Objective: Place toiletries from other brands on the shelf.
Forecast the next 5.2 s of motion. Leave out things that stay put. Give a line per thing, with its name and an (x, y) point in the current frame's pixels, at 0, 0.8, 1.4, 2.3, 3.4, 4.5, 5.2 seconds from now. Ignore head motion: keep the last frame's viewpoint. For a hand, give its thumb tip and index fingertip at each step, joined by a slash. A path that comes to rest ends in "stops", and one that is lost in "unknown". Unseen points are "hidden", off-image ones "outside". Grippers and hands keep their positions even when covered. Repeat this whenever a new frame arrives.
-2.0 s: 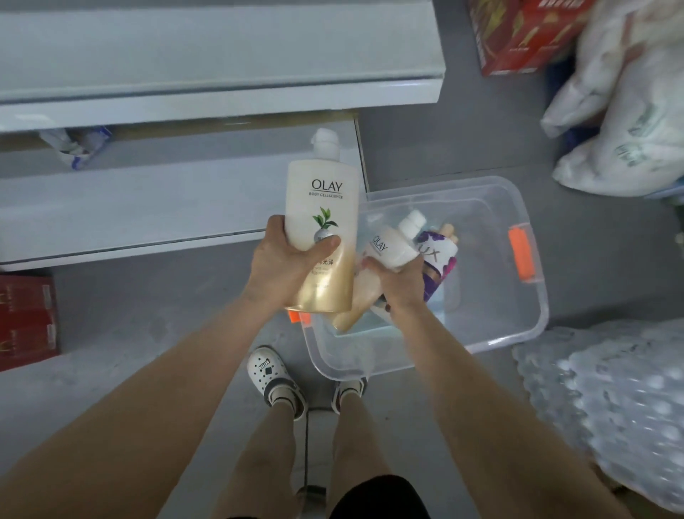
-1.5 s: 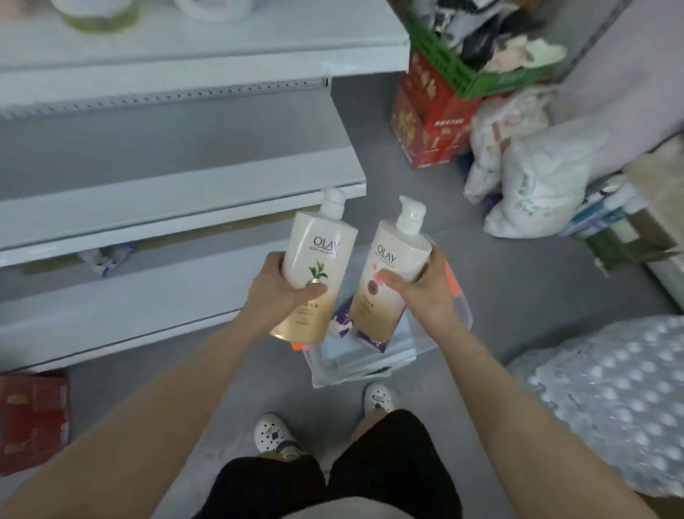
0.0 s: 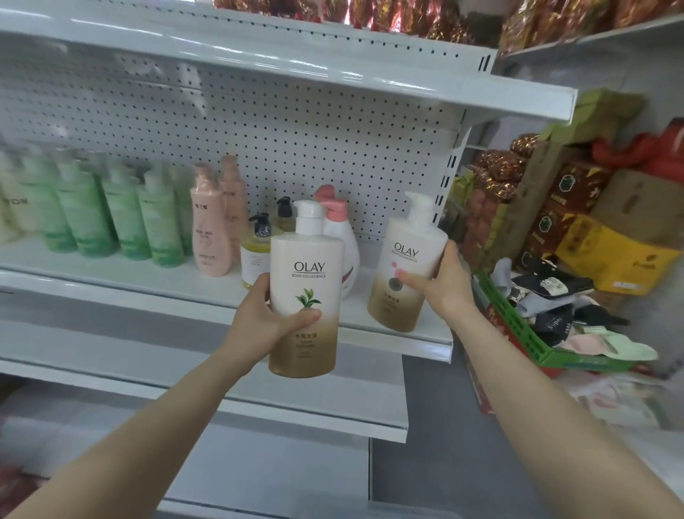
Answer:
Olay bottle with green leaf: (306, 300) (348, 290) (398, 271) (376, 255) (379, 246) stops
Olay bottle with pink flower: (406, 271) (393, 232) (396, 222) stops
left hand: (318, 314)/(292, 280) (360, 301)/(332, 265) (342, 265)/(311, 233) (309, 266)/(300, 234) (396, 368)/(388, 330) outside outside
right hand: (397, 275)/(429, 247) (400, 228)/(399, 224) (395, 266)/(418, 237) (371, 253)/(399, 224) (489, 361)/(490, 325) outside outside

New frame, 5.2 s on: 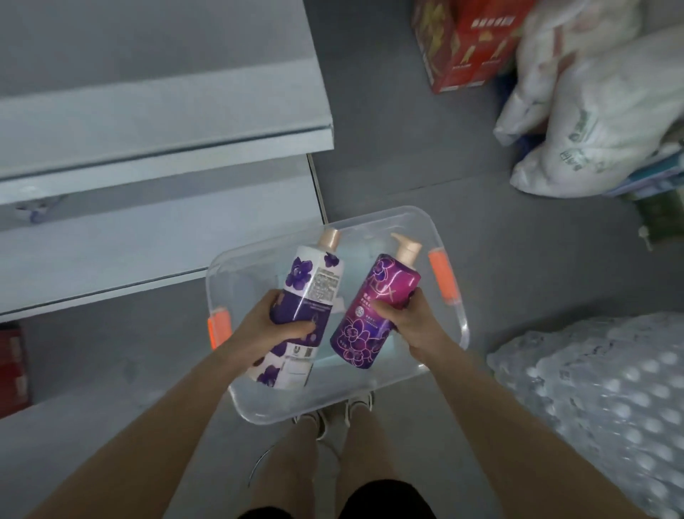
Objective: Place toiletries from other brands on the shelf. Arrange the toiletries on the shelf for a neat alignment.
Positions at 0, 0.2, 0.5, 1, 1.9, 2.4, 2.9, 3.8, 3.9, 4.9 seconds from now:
white and purple Lux bottle: (301, 314) (285, 326) outside hidden hidden hidden hidden hidden hidden hidden
magenta Lux pump bottle: (375, 308) (391, 324) (506, 421) hidden hidden hidden hidden hidden hidden hidden
left hand: (313, 331)/(300, 300) (306, 343)/(295, 294) (243, 399)/(262, 283) unknown
right hand: (369, 311)/(382, 289) (379, 318)/(401, 279) (437, 298)/(481, 210) unknown

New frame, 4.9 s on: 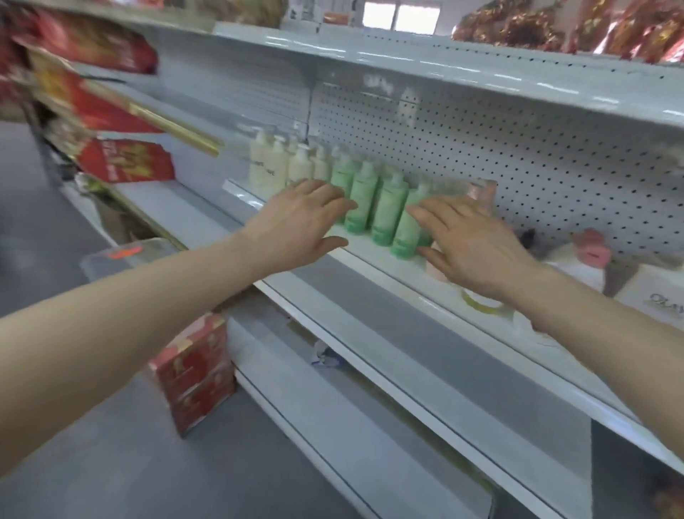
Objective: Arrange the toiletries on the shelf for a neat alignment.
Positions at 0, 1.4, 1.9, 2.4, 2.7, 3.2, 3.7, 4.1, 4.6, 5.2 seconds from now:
cream ZYOME pump bottle: hidden hidden hidden (220, 95) (220, 95) (220, 95) (265, 134) (280, 154) stops
cream ZYOME pump bottle: hidden hidden (303, 140) (303, 140) (303, 140) hidden hidden hidden (315, 153) (318, 155)
left hand: (344, 241)/(347, 201) (244, 137)/(249, 113) (256, 148)/(269, 129) (244, 144)/(255, 127) (244, 145)/(255, 127) (258, 112)/(265, 113) (268, 136)/(280, 127) (279, 124)/(289, 119) (288, 140)/(299, 137) (292, 133)/(299, 132)
right hand: (421, 249)/(419, 207) (268, 140)/(282, 124) (261, 149)/(279, 137) (254, 148)/(272, 137) (254, 150)/(272, 138) (286, 129)/(294, 126) (284, 141)/(291, 140) (296, 124)/(302, 123) (307, 150)/(312, 134) (308, 149)/(312, 138)

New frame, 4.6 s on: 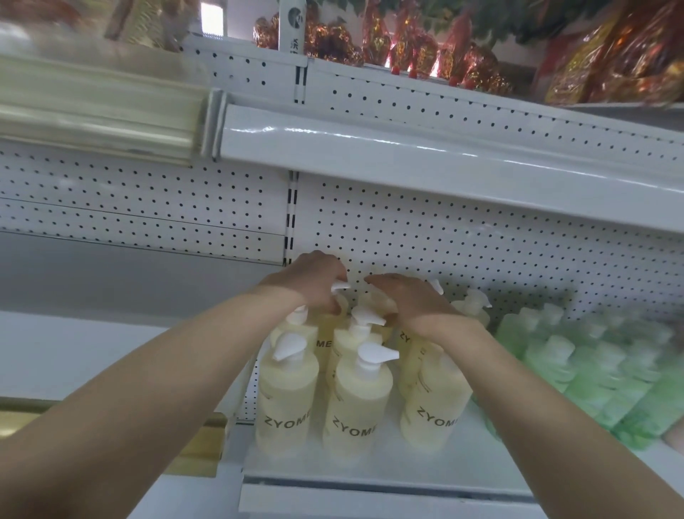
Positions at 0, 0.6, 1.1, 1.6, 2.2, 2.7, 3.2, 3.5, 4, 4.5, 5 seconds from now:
cream ZYOME pump bottle: (294, 332) (294, 332) (294, 332) (294, 332) (299, 321) (303, 321) (303, 313) stops
cream ZYOME pump bottle: (356, 340) (356, 340) (356, 340) (356, 340) (352, 338) (356, 334) (365, 326) (365, 326) (365, 326) hidden hidden
cream ZYOME pump bottle: (329, 326) (313, 295) (313, 297) (312, 290) stops
cream ZYOME pump bottle: (379, 307) (368, 301) (357, 302) (359, 300) stops
cream ZYOME pump bottle: (413, 337) (413, 337) (413, 337) (413, 337) (413, 337) (413, 337) (413, 337) (413, 337) (413, 337) (425, 310) (402, 324)
left hand: (337, 309)/(341, 290) (315, 282)/(319, 273) (318, 287)/(314, 280) (309, 287)/(300, 282) (323, 335)/(302, 283) (305, 326)/(314, 281) (300, 409)/(310, 337) (294, 401)/(313, 329) (383, 347)/(377, 307) (395, 317)/(376, 308) (387, 316)/(376, 320)
right hand: (386, 318)/(367, 277) (374, 310)/(361, 281) (349, 304)/(353, 281) (359, 281)/(357, 270) (345, 333)/(352, 317) (354, 330)/(353, 313) (344, 415)/(341, 342) (350, 416)/(343, 351) (466, 318)/(457, 286) (414, 293)/(415, 279) (403, 293)/(405, 289)

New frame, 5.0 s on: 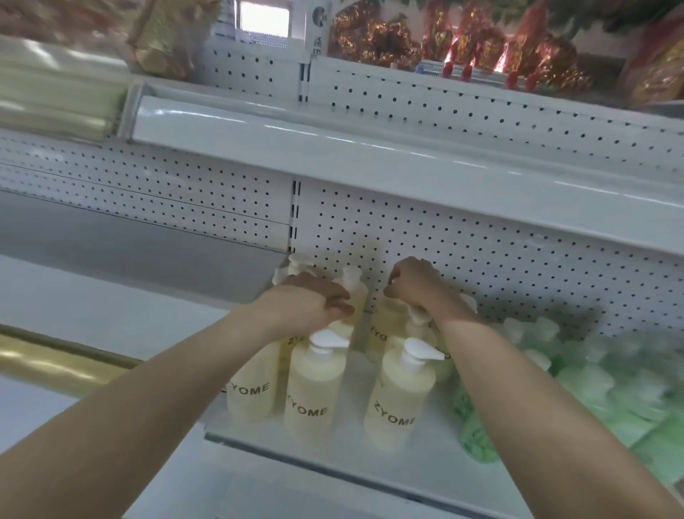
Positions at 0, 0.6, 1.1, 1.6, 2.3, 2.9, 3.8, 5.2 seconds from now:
cream ZYOME pump bottle: (313, 394) (313, 394) (313, 394) (314, 387) (322, 381) (312, 394) stops
cream ZYOME pump bottle: (400, 400) (400, 400) (400, 400) (387, 406) (378, 403) stops
cream ZYOME pump bottle: (386, 321) (385, 318) (395, 298) stops
cream ZYOME pump bottle: (411, 334) (411, 334) (381, 347) (391, 329) stops
cream ZYOME pump bottle: (454, 332) (454, 332) (454, 332) (454, 332) (454, 332) (452, 352) (416, 308) (411, 310)
left hand: (352, 307)/(346, 311) (324, 306)/(343, 289) (324, 301)/(337, 286) (306, 389)/(331, 321) (303, 430)/(302, 366) (376, 356)/(376, 328) (373, 306)/(364, 314) (327, 366)/(353, 330)
right hand: (389, 290)/(394, 286) (394, 314)/(405, 314) (386, 310)/(407, 298) (373, 407)/(387, 362) (369, 408)/(396, 343) (473, 322)/(469, 290) (418, 304)/(409, 272) (372, 405)/(375, 336)

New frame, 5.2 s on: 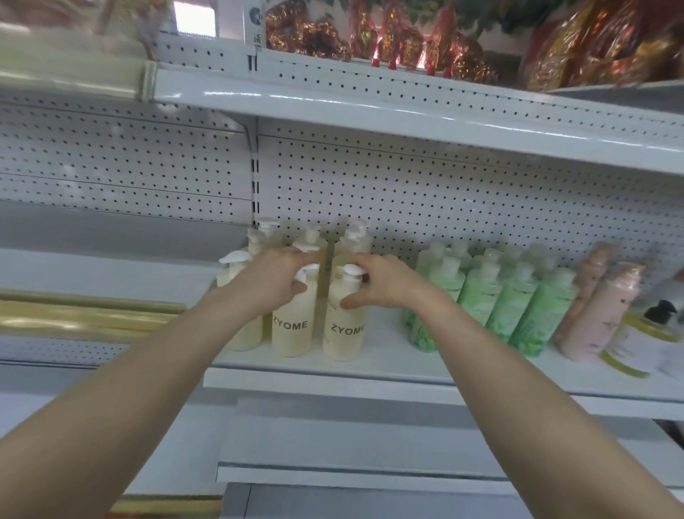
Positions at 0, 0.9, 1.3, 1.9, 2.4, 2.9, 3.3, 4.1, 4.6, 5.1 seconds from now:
cream ZYOME pump bottle: (360, 234) (344, 234) stops
green bottle: (435, 305) (435, 305) (435, 305) (435, 305) (445, 309) (414, 313) (410, 315) (401, 311) (406, 311) (415, 309)
green bottle: (476, 300) (476, 300) (476, 300) (476, 300) (477, 312) (463, 315) (452, 315) stops
green bottle: (425, 268) (425, 268) (425, 268) (425, 268) (425, 268) (425, 268) (425, 268) (455, 282) (444, 283) (430, 267)
left hand: (303, 284)/(320, 257) (318, 241)/(317, 244) (322, 237)/(322, 231) (431, 296)/(435, 253) (464, 292)/(450, 254) (427, 295)/(417, 258) (422, 298)/(414, 257) (415, 341)/(397, 319) (407, 345)/(388, 312) (400, 252)/(397, 226)
right hand: (340, 305)/(337, 261) (347, 219)/(351, 231) (362, 215)/(363, 211) (490, 288)/(486, 261) (473, 292)/(480, 265) (455, 294)/(462, 269) (451, 294)/(451, 266) (439, 252)/(429, 231) (423, 266)/(414, 247) (429, 229)/(421, 222)

